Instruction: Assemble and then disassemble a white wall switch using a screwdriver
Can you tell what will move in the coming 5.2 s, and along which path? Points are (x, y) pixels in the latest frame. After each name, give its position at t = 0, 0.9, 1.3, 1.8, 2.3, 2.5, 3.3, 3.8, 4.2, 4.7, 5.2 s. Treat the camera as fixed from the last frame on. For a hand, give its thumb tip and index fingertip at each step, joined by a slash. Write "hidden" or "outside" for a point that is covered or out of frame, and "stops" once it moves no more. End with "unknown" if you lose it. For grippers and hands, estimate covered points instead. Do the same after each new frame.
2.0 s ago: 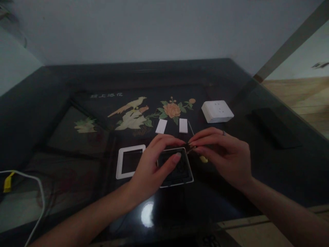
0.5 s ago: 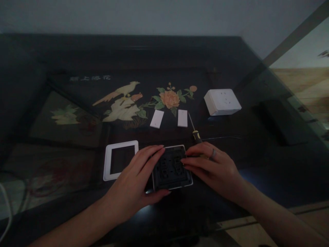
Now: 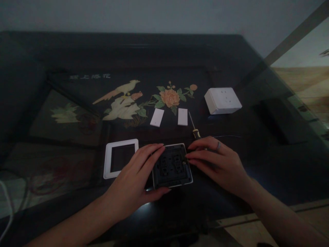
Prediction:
yellow and black screwdriver: (197, 136) (228, 129) (236, 141) (239, 152) (235, 159) (232, 165) (225, 178) (224, 159) (225, 175) (224, 172) (218, 176)
right hand: (194, 156)/(188, 158) (235, 133)/(240, 124) (259, 127)/(253, 130) (258, 139)/(251, 141) unknown

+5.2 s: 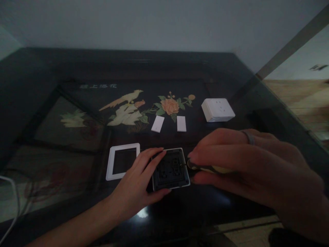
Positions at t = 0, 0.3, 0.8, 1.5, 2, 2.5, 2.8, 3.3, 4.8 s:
yellow and black screwdriver: (206, 167) (207, 156) (206, 166) (194, 171) (194, 167) (203, 168) (207, 162) (208, 168) (208, 171)
right hand: (196, 171)/(185, 163) (203, 171)/(180, 142) (193, 175)/(192, 165) (195, 177)/(195, 181) (201, 170)/(190, 166) (213, 167)/(192, 167) (212, 172)/(184, 149) (206, 176)/(191, 161) (217, 184)/(194, 169)

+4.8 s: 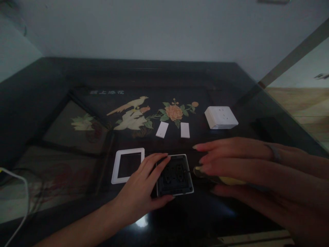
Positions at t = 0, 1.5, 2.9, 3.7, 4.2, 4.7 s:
yellow and black screwdriver: (213, 178) (211, 159) (208, 166) (212, 168) (210, 172) (205, 166)
right hand: (222, 190)/(200, 175) (214, 172)/(193, 146) (191, 178)/(196, 159) (210, 179)/(195, 166) (206, 179)/(190, 164) (194, 177)/(197, 156)

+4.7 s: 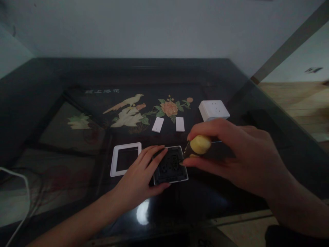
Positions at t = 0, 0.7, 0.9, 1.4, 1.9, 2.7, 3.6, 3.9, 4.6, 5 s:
yellow and black screwdriver: (193, 148) (192, 120) (183, 125) (173, 129) stops
left hand: (164, 181)/(168, 153) (165, 184)/(169, 151) (165, 186)/(167, 150) (152, 158)/(160, 150) (151, 156)/(162, 150) (156, 107)/(154, 102) (160, 160)/(162, 160) (163, 162)/(164, 162) (164, 165)/(165, 166) (164, 164)/(165, 165)
right hand: (182, 157)/(185, 140) (197, 123)/(199, 113) (191, 133)/(182, 128) (181, 142)/(173, 135) (183, 141)/(173, 134) (165, 195)/(159, 155) (167, 183)/(164, 150) (167, 182)/(165, 150) (167, 181)/(161, 153) (167, 181)/(161, 154)

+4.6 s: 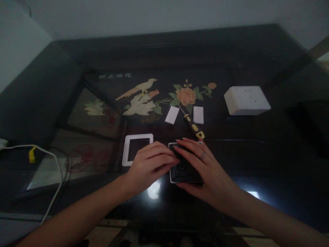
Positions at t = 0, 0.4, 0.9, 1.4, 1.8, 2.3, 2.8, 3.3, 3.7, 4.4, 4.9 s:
left hand: (177, 164)/(179, 165) (177, 163)/(179, 164) (174, 157)/(176, 157) (173, 157)/(175, 156) (173, 157)/(176, 157) (173, 158)/(175, 157) (172, 159)/(174, 160) (171, 156)/(173, 155) (172, 156)/(173, 155) (171, 160)/(173, 159) (174, 157)/(173, 161)

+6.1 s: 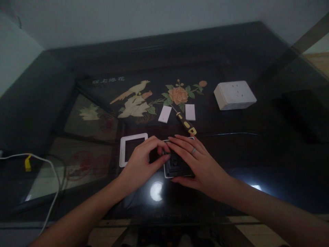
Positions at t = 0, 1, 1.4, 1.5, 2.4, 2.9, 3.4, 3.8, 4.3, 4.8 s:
yellow and black screwdriver: (183, 121) (183, 121) (183, 121) (183, 121) (144, 97) (129, 129) (129, 133) (136, 149) (160, 141) (152, 142)
left hand: (165, 154)/(167, 154) (166, 153)/(167, 153) (166, 153)/(168, 153) (164, 150)/(166, 148) (151, 107)/(152, 83) (132, 129)/(106, 101) (134, 136)/(106, 107) (152, 159)/(138, 135) (181, 152)/(176, 125) (161, 151)/(174, 112)
right hand: (172, 176)/(164, 146) (172, 177)/(167, 146) (171, 178)/(167, 146) (171, 181)/(167, 145) (195, 155)/(191, 135) (177, 179)/(171, 140) stops

